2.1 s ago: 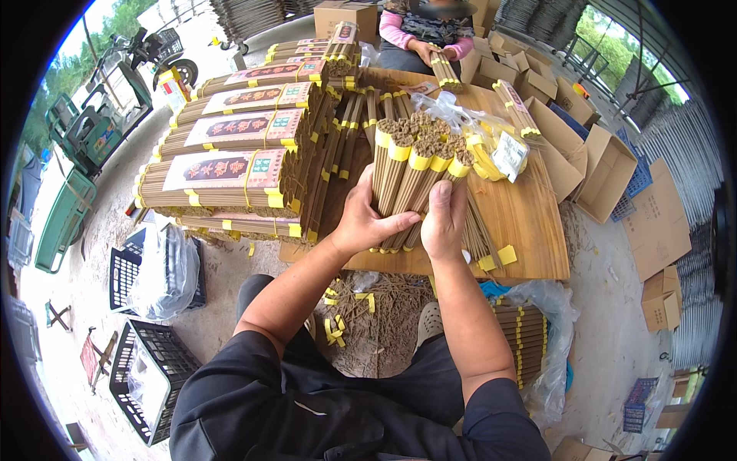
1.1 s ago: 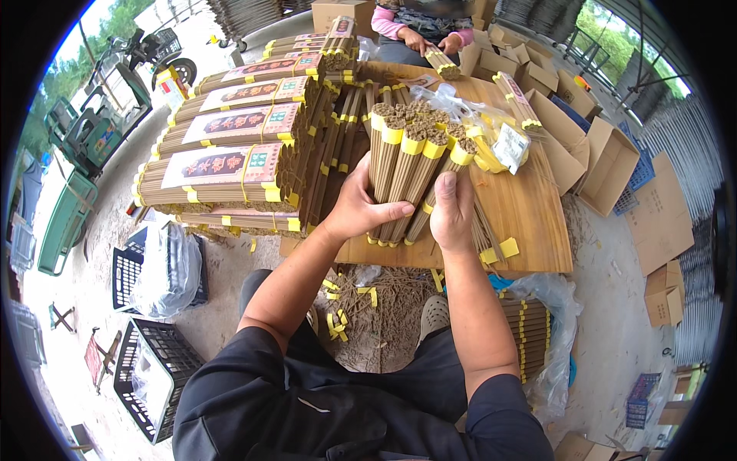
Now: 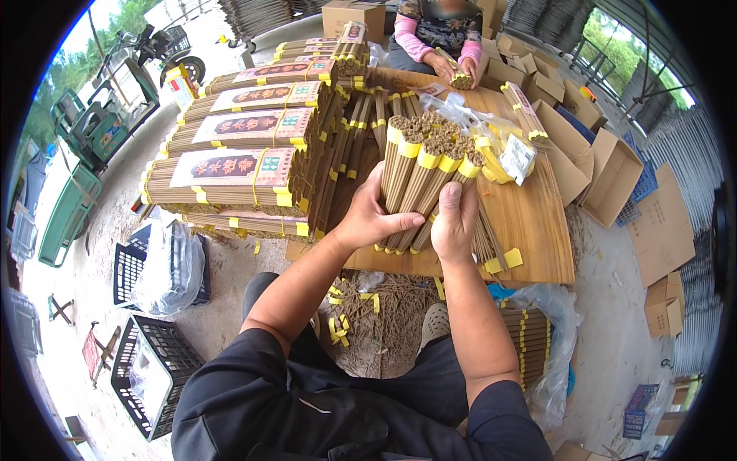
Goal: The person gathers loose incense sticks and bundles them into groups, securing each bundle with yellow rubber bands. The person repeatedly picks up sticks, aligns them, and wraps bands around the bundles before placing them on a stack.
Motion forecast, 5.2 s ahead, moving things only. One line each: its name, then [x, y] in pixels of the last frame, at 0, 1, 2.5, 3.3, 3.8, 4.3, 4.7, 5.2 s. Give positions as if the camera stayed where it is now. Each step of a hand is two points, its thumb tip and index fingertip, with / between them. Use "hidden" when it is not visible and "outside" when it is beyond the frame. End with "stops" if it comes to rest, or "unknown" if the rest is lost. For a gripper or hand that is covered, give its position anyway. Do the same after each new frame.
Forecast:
large bunch of yellow-banded incense bundles: [423, 181] [422, 182] [409, 174] [409, 173] [413, 164] [424, 162] [411, 168] [410, 168]
small bunch of yellow-banded incense bundles: hidden hidden [479, 195] [473, 201] [479, 207] [464, 210] stops
left hand: [422, 221]/[407, 162] [423, 221]/[408, 163] [380, 245]/[379, 250] [386, 242]/[385, 243] [382, 243]/[380, 248] [385, 254]/[387, 249] [383, 252]/[381, 249] [382, 257]/[380, 254]
right hand: [455, 188]/[448, 153] [435, 186]/[443, 157] [449, 198]/[451, 186] [445, 211]/[448, 191] [484, 195]/[484, 168] [439, 211]/[452, 185] [419, 228]/[437, 203] [409, 233]/[424, 207]

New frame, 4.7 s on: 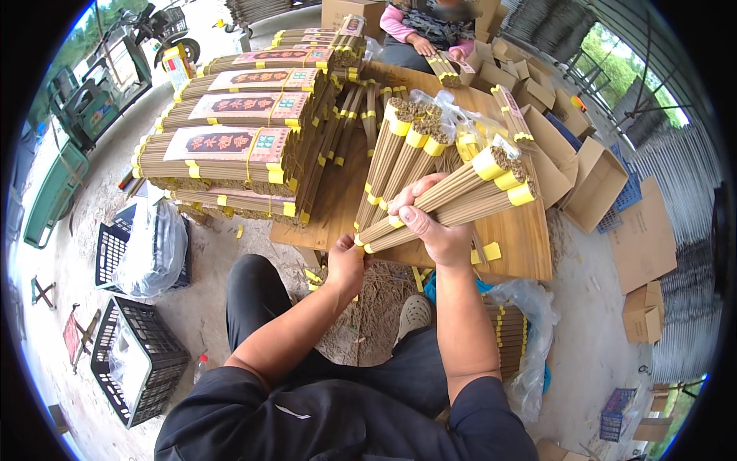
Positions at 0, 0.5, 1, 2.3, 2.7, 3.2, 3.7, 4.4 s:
large bunch of yellow-banded incense bundles: [397, 159] [396, 159] [398, 161] [411, 168] [412, 171] [406, 169] [412, 165] [417, 166]
small bunch of yellow-banded incense bundles: [451, 202] [446, 201] [445, 209] [441, 225] [435, 224] [438, 215] [500, 170] [463, 190]
right hand: [403, 211]/[421, 189] [394, 216]/[408, 192] [390, 228]/[404, 203] [430, 192]/[461, 167] [452, 246]/[429, 235] [432, 245]/[426, 244] [522, 134]/[521, 123] [453, 176]/[461, 162]

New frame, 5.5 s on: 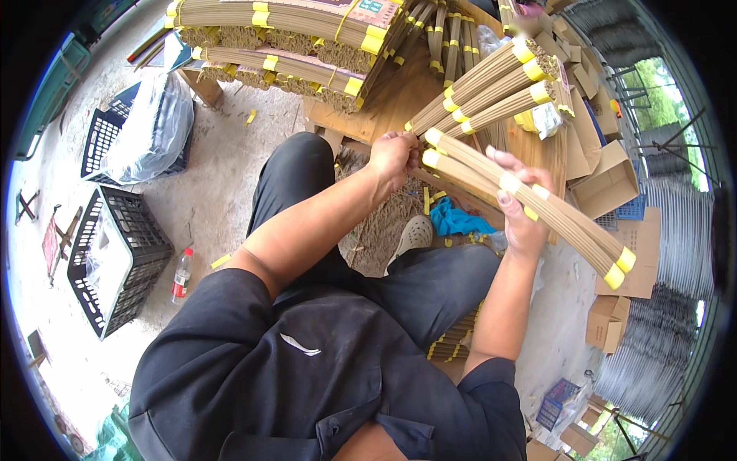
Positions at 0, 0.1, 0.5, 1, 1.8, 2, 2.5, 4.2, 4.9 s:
large bunch of yellow-banded incense bundles: [489, 90] [489, 89] [485, 80] [464, 60] [439, 59] [433, 58] [433, 59] [431, 83] [515, 87]
small bunch of yellow-banded incense bundles: [524, 202] [518, 181] [505, 180] [510, 160] [506, 93] [505, 94] [493, 104] hidden hidden
left hand: [416, 140]/[415, 140] [417, 140]/[415, 139] [414, 141]/[412, 141] [418, 148]/[414, 145] [416, 124]/[421, 124] [409, 113]/[415, 116] [403, 91]/[413, 100] [435, 95]/[412, 81] [471, 132]/[463, 61]
right hand: [497, 189]/[513, 174] [483, 169]/[498, 154] [459, 166]/[475, 153] [473, 150]/[488, 135] [470, 91]/[478, 88] [471, 97]/[478, 88] [482, 101]/[480, 93] [434, 79]/[438, 81] [486, 104]/[497, 84]

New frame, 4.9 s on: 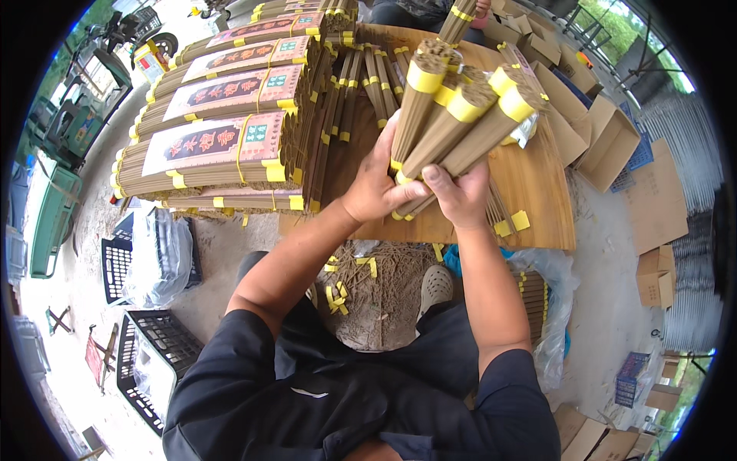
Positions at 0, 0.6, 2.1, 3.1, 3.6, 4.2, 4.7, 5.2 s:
large bunch of yellow-banded incense bundles: [451, 129] [466, 148] [451, 139] [454, 149] [449, 149] [440, 133] [468, 140] [481, 150]
left hand: [429, 197]/[396, 115] [443, 214]/[429, 123] [453, 183]/[434, 120] [447, 186]/[435, 137] [444, 177]/[433, 131] [441, 195]/[432, 129] [449, 208]/[442, 137] [455, 209]/[448, 144]
right hand: [424, 171]/[433, 132] [467, 182]/[490, 104] [512, 122]/[535, 89] [511, 117]/[523, 80] [499, 112]/[525, 77] [483, 167]/[517, 84] [462, 169]/[470, 116] [527, 160]/[514, 91]

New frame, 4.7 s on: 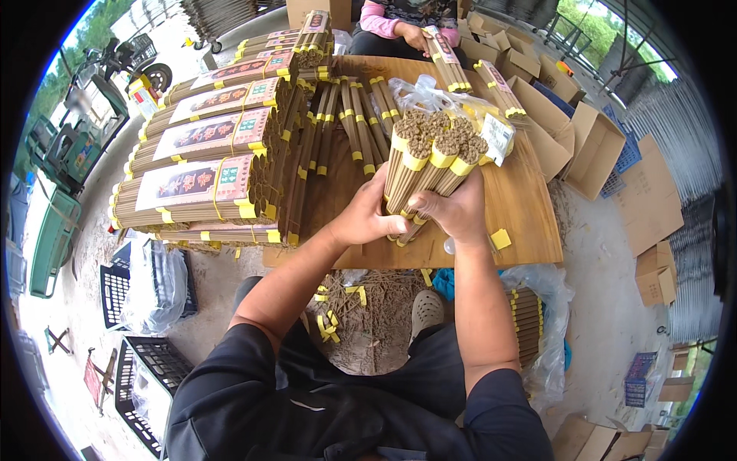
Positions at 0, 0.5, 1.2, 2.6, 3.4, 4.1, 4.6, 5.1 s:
large bunch of yellow-banded incense bundles: [426, 167] [439, 175] [433, 171] [436, 178] [432, 176] [440, 187] [437, 188] [427, 166]
left hand: [417, 234]/[411, 165] [425, 234]/[417, 172] [422, 248]/[423, 189] [433, 239]/[410, 145] [422, 239]/[427, 168] [440, 259]/[432, 165] [438, 247]/[429, 174] [425, 234]/[422, 174]
right hand: [417, 196]/[428, 143] [477, 181]/[470, 112] [425, 199]/[439, 121] [430, 213]/[462, 127] [418, 210]/[441, 128] [470, 233]/[446, 121] [421, 232]/[444, 139] [402, 199]/[425, 140]

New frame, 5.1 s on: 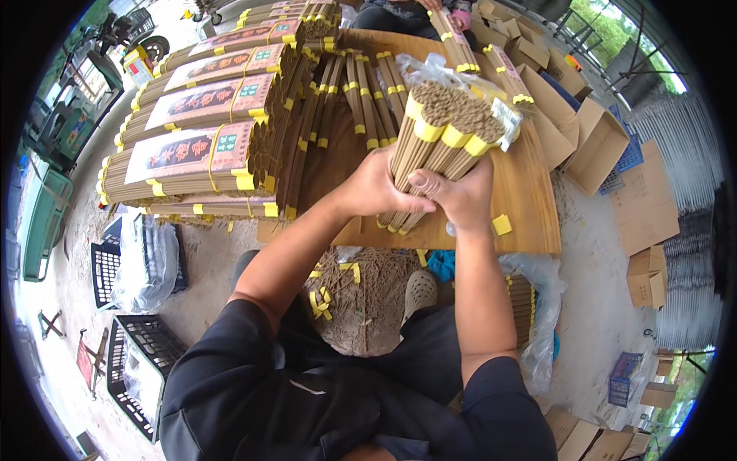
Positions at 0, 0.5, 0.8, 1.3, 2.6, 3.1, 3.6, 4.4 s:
large bunch of yellow-banded incense bundles: [440, 144] [447, 145] [440, 142] [444, 144] [442, 156] [450, 159] [456, 153] [456, 151]
left hand: [431, 214]/[431, 151] [433, 218]/[437, 147] [412, 232]/[413, 172] [407, 232]/[411, 180] [441, 220]/[420, 118] [462, 203]/[445, 121] [466, 203]/[449, 121] [466, 198]/[444, 119]
right hand: [415, 176]/[440, 116] [425, 176]/[444, 133] [411, 178]/[424, 139] [416, 176]/[426, 139] [517, 143]/[530, 120] [514, 132]/[518, 125] stops

